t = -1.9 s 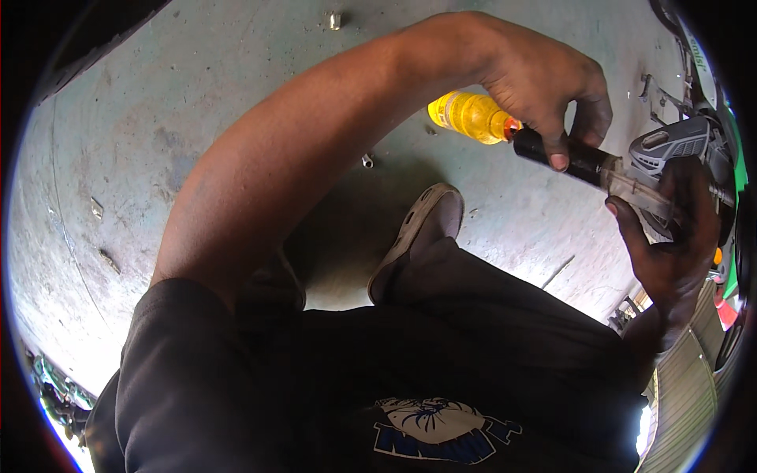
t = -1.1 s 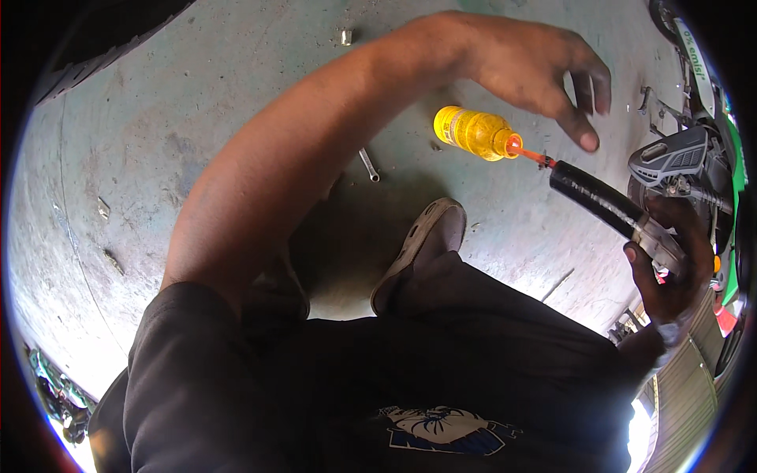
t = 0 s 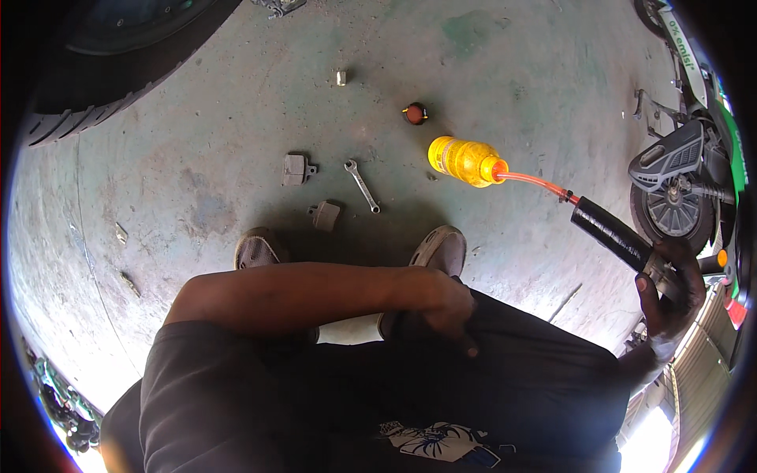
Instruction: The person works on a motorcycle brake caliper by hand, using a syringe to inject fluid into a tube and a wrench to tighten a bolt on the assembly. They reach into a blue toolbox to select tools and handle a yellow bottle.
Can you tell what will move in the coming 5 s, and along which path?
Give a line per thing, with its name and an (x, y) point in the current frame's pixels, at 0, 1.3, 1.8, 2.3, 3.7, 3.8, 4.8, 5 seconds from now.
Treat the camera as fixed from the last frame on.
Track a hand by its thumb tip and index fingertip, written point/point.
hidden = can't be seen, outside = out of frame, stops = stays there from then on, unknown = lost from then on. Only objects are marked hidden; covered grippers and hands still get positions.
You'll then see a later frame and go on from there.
black syringe with orange tube: (615, 235) (589, 236) (577, 237) (560, 236) (531, 113) (524, 100) (385, 113) (336, 148)
left hand: (473, 355)/(443, 320) (460, 342)/(447, 319) (522, 263)/(511, 249) (527, 213)/(515, 205) (242, 366)/(238, 346) (225, 353)/(244, 313) (374, 103)/(367, 101) (331, 147)/(330, 144)
right hand: (641, 280)/(661, 246) (616, 260)/(612, 239) (604, 261)/(599, 239) (584, 256)/(577, 240) (570, 149)/(558, 135) (565, 137)/(554, 123) (445, 189)/(450, 145) (449, 239)/(452, 176)

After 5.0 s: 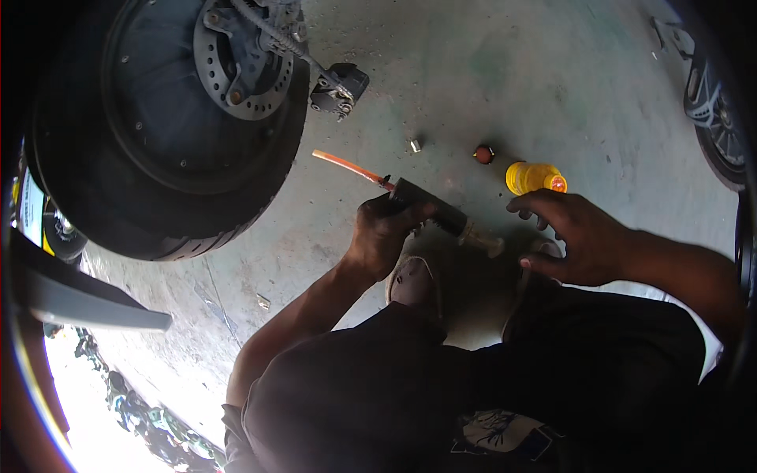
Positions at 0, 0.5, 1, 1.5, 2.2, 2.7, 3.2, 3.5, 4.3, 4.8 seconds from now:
black syringe with orange tube: (432, 208) (418, 202) (411, 196) (420, 202) (431, 224) (421, 224) (416, 226) (411, 228) (444, 237) (445, 240)
black brake caliper: (339, 89) (339, 89) (339, 89) (339, 89) (339, 89) (339, 89) (339, 89) (344, 89) (338, 130) (346, 119)
left hand: (427, 209)/(426, 205) (414, 203)/(414, 198) (399, 201)/(404, 181) (413, 205)/(418, 186) (424, 232)/(429, 209) (413, 221)/(414, 196) (380, 192)/(381, 174) (308, 102)/(325, 89) (293, 123)/(355, 93) (328, 107)/(340, 85)
right hand: (526, 258)/(519, 207) (431, 190)/(430, 172) (458, 231)/(460, 225) (461, 267)/(450, 251) (379, 147)/(374, 144) (377, 147)/(371, 144) (380, 158)/(378, 150) (383, 157)/(380, 148) (404, 161)/(396, 157) (401, 164)/(394, 159)

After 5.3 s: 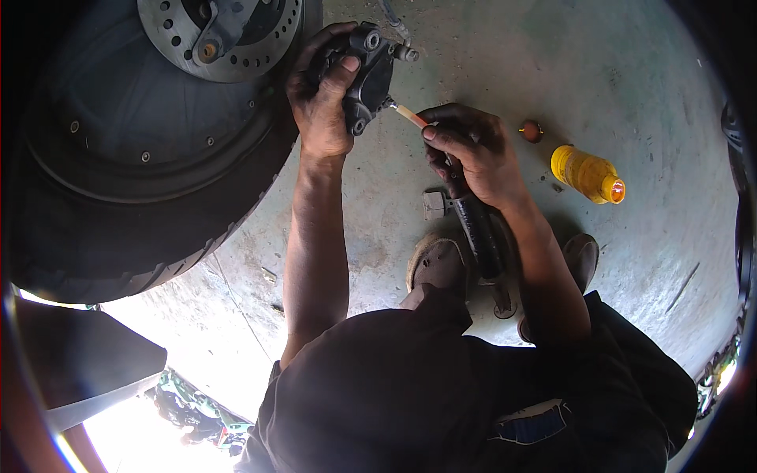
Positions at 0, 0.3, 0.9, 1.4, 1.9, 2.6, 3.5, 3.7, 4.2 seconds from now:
black syringe with orange tube: (477, 234) (475, 235) (469, 238) (461, 239) (458, 242) (452, 241) (454, 251) (456, 247) (461, 232)
black brake caliper: (365, 77) (360, 77) (353, 78) (351, 78) (348, 83) (343, 84) (346, 87) (337, 84) (330, 86)
left hand: (356, 61)/(352, 29) (356, 60)/(347, 29) (349, 62)/(338, 33) (343, 62)/(332, 35) (340, 65)/(330, 38) (351, 60)/(338, 37) (347, 72)/(331, 44) (337, 70)/(322, 44) (336, 84)/(319, 58)
right hand: (428, 131)/(418, 128) (425, 128)/(415, 125) (401, 113)/(399, 133) (401, 110)/(393, 135) (399, 113)/(391, 138) (389, 111)/(383, 138) (411, 114)/(382, 141) (423, 119)/(379, 149) (428, 166)/(384, 164)

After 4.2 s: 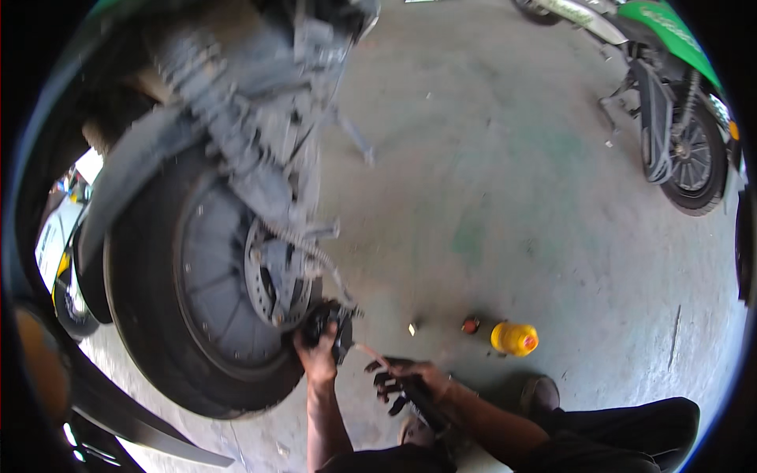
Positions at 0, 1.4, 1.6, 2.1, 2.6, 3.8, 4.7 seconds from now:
black syringe with orange tube: (423, 404) (431, 390) (429, 393) (425, 397) (411, 398) (366, 393) (362, 387)
black brake caliper: (332, 328) (352, 305) (350, 309) (352, 309) (354, 303) (349, 287) (349, 287)
left hand: (335, 324)/(324, 304) (326, 295)/(343, 280) (327, 299)/(340, 283) (322, 297)/(345, 280) (322, 303)/(346, 287) (369, 411)/(368, 411) (362, 406)/(360, 409)
right hand: (394, 369)/(368, 370) (422, 359)/(380, 343) (421, 359)/(379, 344) (405, 372)/(373, 347) (392, 367)/(364, 348) (356, 358)/(336, 338) (460, 331)/(461, 321)

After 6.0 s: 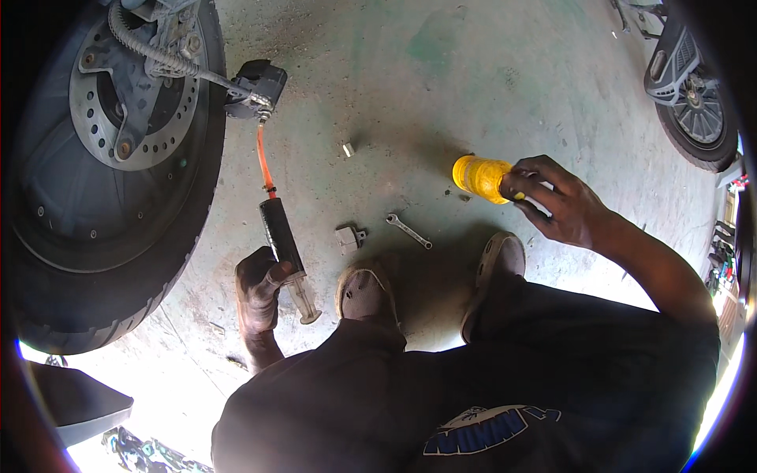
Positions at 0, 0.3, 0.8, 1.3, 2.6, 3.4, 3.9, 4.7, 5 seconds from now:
black syringe with orange tube: (282, 238) (283, 237) (284, 236) (279, 232) (279, 220) (278, 221) (284, 224) stops
yellow bottle: (485, 179) (485, 179) (478, 202) (418, 282) (420, 284) (438, 211) (461, 114) stops
black bottle cap: (513, 186) (516, 184) (504, 213) hidden hidden (463, 221) (473, 176) (485, 103) (485, 103)
small silver wrench: (409, 231) (409, 231) (409, 231) (409, 231) (409, 231) (409, 231) (409, 231) (398, 229) (383, 226)
left hand: (285, 262)/(281, 273) (288, 262)/(285, 268) (287, 259)/(287, 265) (280, 256)/(281, 262) (277, 245)/(282, 243) (276, 248)/(281, 244) (286, 248)/(282, 255) (288, 255)/(287, 251) (291, 254)/(288, 251)
right hand: (519, 206)/(511, 183) (523, 211)/(516, 165) (514, 232)/(489, 211) (454, 315)/(422, 308) (442, 334)/(419, 314) (473, 233)/(449, 199) (479, 139)/(458, 105) (411, 247)/(417, 233) (391, 238)/(388, 217)

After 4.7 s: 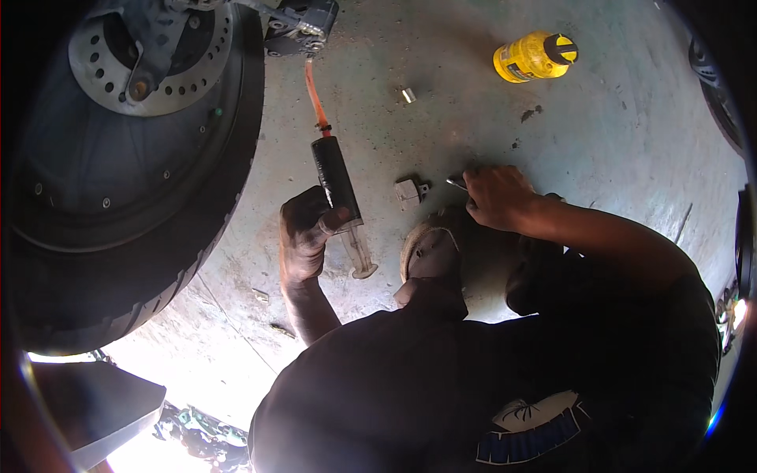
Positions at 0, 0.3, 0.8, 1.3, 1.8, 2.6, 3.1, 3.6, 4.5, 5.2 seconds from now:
black syringe with orange tube: (336, 182) (337, 181) (339, 179) (340, 180) (340, 180) (351, 179) (343, 181) (338, 182) (351, 176) (359, 167)
small silver wrench: (459, 184) (445, 180) (340, 51) (333, 62) (325, 60) (349, 53) (403, 110) (450, 217) (508, 167) hidden
grey brake pad: (410, 192) (410, 192) (410, 192) (410, 192) (410, 192) (410, 192) (410, 192) (418, 193) (501, 125) (501, 125)
left hand: (343, 212)/(340, 209) (346, 211)/(342, 208) (349, 213)/(344, 203) (349, 212)/(345, 207) (351, 213)/(347, 205) (370, 214)/(360, 210) (358, 211)/(352, 200) (354, 212)/(345, 208) (368, 203)/(348, 212) (372, 196)/(373, 188)
right hand: (473, 204)/(478, 189) (453, 194)/(450, 170) (355, 58)/(355, 49) (348, 70)/(352, 60) (334, 67)/(336, 62) (351, 60)/(347, 57) (396, 115)/(401, 103) (455, 201)/(422, 203) (503, 175)/(498, 151) (356, 187)/(396, 188)

